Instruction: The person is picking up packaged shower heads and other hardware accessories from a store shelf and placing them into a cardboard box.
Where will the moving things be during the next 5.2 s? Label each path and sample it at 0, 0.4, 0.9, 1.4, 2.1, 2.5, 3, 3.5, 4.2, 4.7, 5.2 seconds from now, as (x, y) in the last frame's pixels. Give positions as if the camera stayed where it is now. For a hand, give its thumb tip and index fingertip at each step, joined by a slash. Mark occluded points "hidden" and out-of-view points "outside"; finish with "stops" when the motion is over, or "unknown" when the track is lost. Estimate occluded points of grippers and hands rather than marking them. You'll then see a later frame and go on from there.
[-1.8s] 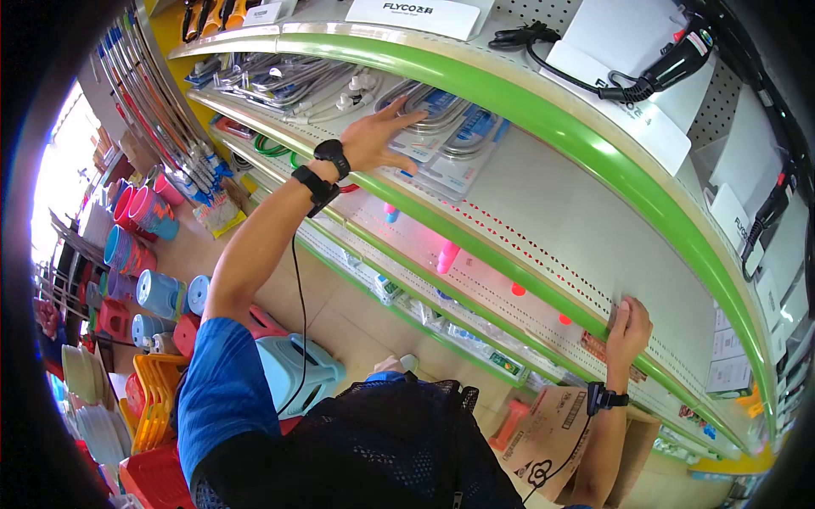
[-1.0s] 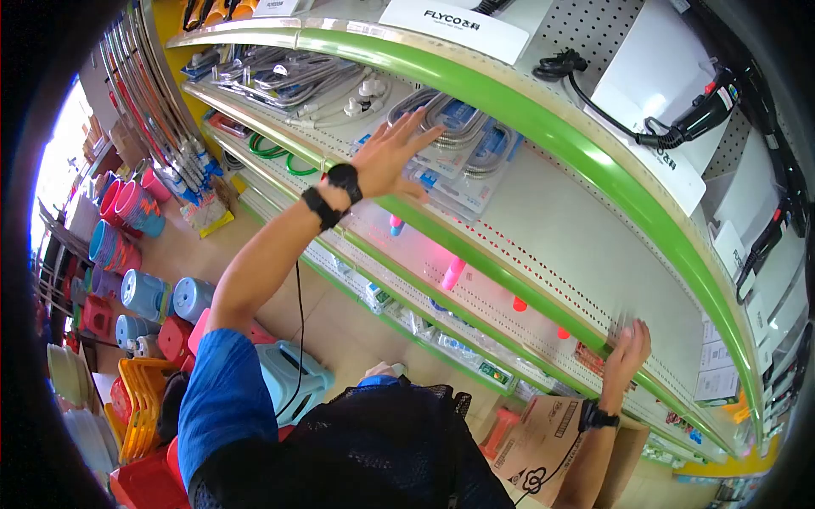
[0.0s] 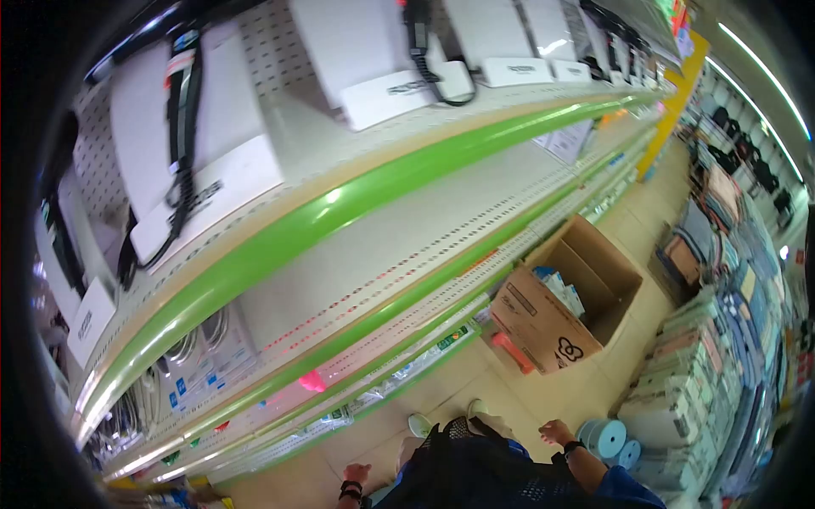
white shower head in blue-and-clear bag: hidden (556, 302) (556, 302) (556, 302) (556, 302) (556, 302) (556, 302) (551, 302) (564, 295) (612, 255) (590, 210)
left hand: (371, 466)/(368, 469) (379, 458)/(377, 461) (426, 452)/(414, 464) (436, 442)/(419, 454) (410, 441)/(403, 446) (411, 433)/(407, 438) (456, 424)/(452, 435) (456, 432)/(448, 448) (469, 401)/(465, 410) (593, 248)/(583, 245) (560, 185)/(556, 188)
right hand: (539, 429)/(540, 433) (550, 434)/(548, 438) (579, 440)/(578, 443) (581, 446)/(577, 448) (621, 355)/(615, 359) (587, 274)/(590, 269) (550, 306)/(556, 304) (546, 297)/(566, 302) (568, 286)/(565, 291) (616, 256)/(600, 251) (637, 236)/(604, 236)

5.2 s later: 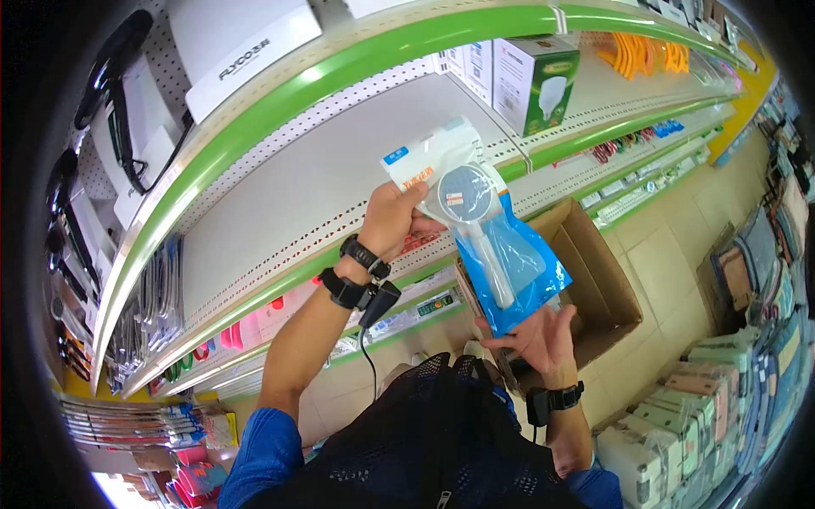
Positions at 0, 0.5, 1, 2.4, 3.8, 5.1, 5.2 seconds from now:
white shower head in blue-and-clear bag: (481, 232) (469, 160) (458, 138) (454, 109) stops
white shower head in blue-and-clear bag: (506, 302) (506, 302) (506, 302) (519, 300) (560, 318) (390, 141) (396, 136)
left hand: (428, 185)/(439, 186) (417, 133)/(398, 124) (472, 187)/(450, 143) (460, 201)/(457, 176) (481, 356)/(482, 325) (384, 157)/(371, 168) (393, 150)/(380, 162)
right hand: (571, 299)/(513, 276) (490, 204)/(481, 196) (513, 207)/(497, 207) (539, 318)/(544, 312) (566, 309)/(541, 292) (531, 274)/(499, 280) (535, 274)/(504, 280)

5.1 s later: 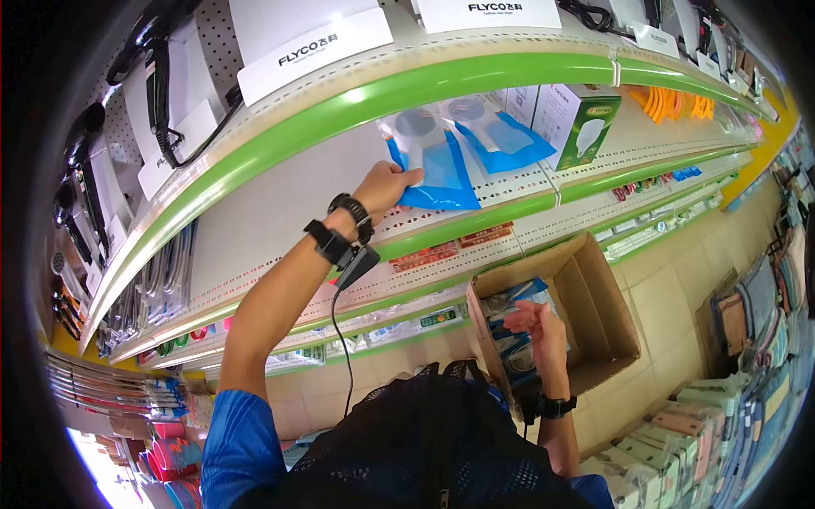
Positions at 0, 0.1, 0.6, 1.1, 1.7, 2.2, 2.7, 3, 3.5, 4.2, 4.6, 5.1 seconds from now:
chrome shower head in blue-and-clear bag: (512, 298) (512, 298) (512, 298) (512, 298) (512, 298) (512, 298) (512, 298) (512, 298) (512, 298) (512, 298) (504, 300) (552, 303)
left hand: (425, 172)/(410, 180) (434, 166)/(418, 175) (454, 195)/(437, 149) (476, 198)/(486, 150) (477, 341)/(486, 322) (373, 389)/(370, 391) (360, 403)/(361, 403) (360, 384)/(362, 387) (328, 425)/(329, 423) (342, 435)/(339, 430) (355, 427)/(354, 423) (445, 350)/(447, 331)
right hand: (549, 303)/(517, 304) (553, 304)/(522, 305) (555, 314)/(527, 315) (553, 336)/(533, 341) (548, 368)/(540, 378) (538, 368)/(534, 377) (534, 360)/(537, 362) (559, 299)/(562, 307) (510, 326)/(512, 326) (528, 294)/(525, 307) (509, 297)/(517, 307) (569, 313)/(570, 306)

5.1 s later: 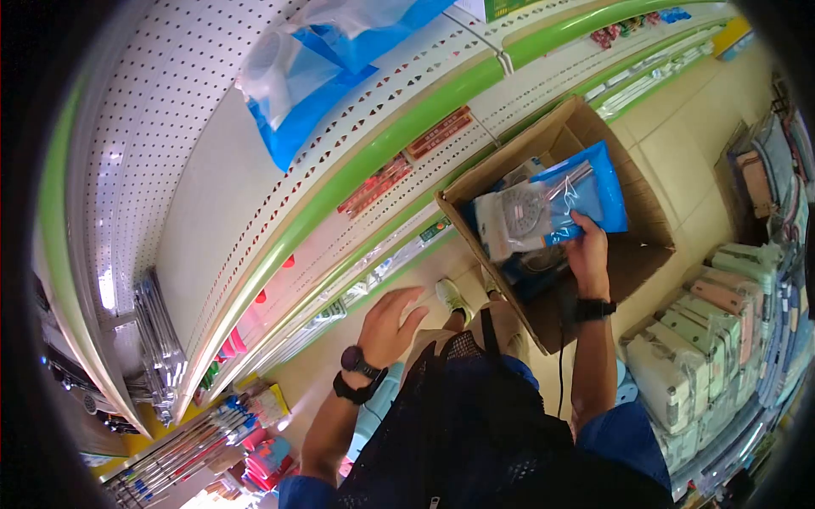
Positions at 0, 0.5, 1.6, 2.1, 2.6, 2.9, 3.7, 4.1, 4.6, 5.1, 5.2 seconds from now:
chrome shower head in blue-and-clear bag: (550, 204) (526, 270) (337, 323) (342, 285) (330, 43) (298, 56) (318, 45) stops
white shower head in blue-and-clear bag: hidden hidden hidden hidden hidden hidden (506, 199) (506, 199) (505, 198) (518, 181) (526, 182)
left hand: (422, 313)/(416, 288) (471, 334)/(455, 264) (272, 356)/(271, 305) (232, 314)/(182, 273) (331, 221)/(271, 163) (321, 199)/(267, 146) (284, 133)/(276, 89) (391, 277)/(390, 245) (400, 306)/(397, 284) (420, 306)/(417, 284) (430, 299)/(426, 272)
right hand: (575, 212)/(575, 200) (582, 249)/(570, 216) (408, 337)/(389, 245) (436, 328)/(406, 241) (339, 20)/(344, 14) (283, 27)/(297, 23) (601, 176)/(595, 172) (542, 220)/(543, 223) (524, 209)/(527, 195) (543, 175)/(540, 177) (557, 178)/(553, 177)

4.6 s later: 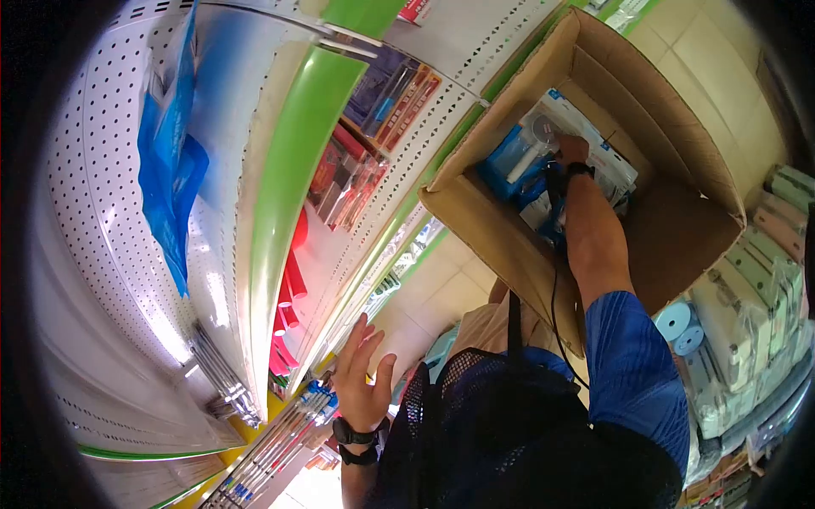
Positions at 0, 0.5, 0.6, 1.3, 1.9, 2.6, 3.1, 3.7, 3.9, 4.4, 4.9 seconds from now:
white shower head in blue-and-clear bag: (527, 148) (532, 134) (539, 139) (436, 419) (179, 98) (147, 104) (157, 88) stops
black shower set in blue-and-white bag: hidden hidden hidden hidden (538, 150) (538, 150) (538, 150) (539, 146) (544, 147) (619, 252) (340, 446)
left hand: (389, 356)/(381, 335) (410, 354)/(403, 331) (415, 351)/(404, 325) (424, 446)/(426, 392) (90, 191)/(105, 153) (161, 290)/(86, 237) (424, 359)/(422, 337) (415, 366)/(410, 348) (420, 360)/(416, 339) (479, 333)/(446, 269) (359, 436)/(345, 392)
right hand: (554, 153)/(555, 136) (564, 118)/(561, 119) (581, 123)/(576, 121) (576, 390)/(545, 339) (624, 361)/(595, 341) (664, 186)/(659, 178) (563, 177)/(568, 184) (539, 157)/(546, 159) (543, 146)/(544, 147) (644, 272)/(648, 251) (452, 445)/(447, 406)

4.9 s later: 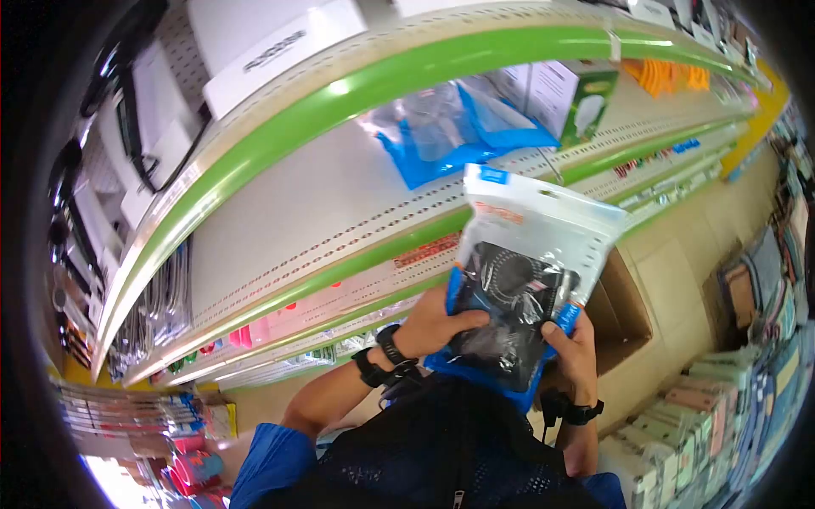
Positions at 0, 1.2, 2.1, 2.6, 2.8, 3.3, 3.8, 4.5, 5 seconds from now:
black shower set in blue-and-white bag: (520, 286) (344, 181) (368, 183) (368, 183) (368, 183) (368, 183) (368, 183) (368, 183) hidden
black shower set in blue-and-white bag: (523, 292) (523, 292) (523, 292) (523, 291) (519, 296) (554, 273) (571, 320) (321, 233) (342, 182)
left hand: (485, 319)/(486, 292) (354, 194)/(327, 165) (379, 251)/(350, 212) (381, 257)/(338, 217) unknown
right hand: (545, 326)/(547, 303) (552, 326)/(546, 319) (539, 303)/(549, 307) (546, 293)/(556, 293) (545, 299)/(550, 301) (570, 294)/(564, 285) (632, 323)/(605, 286) (602, 275)/(588, 283) (621, 309)/(610, 312)

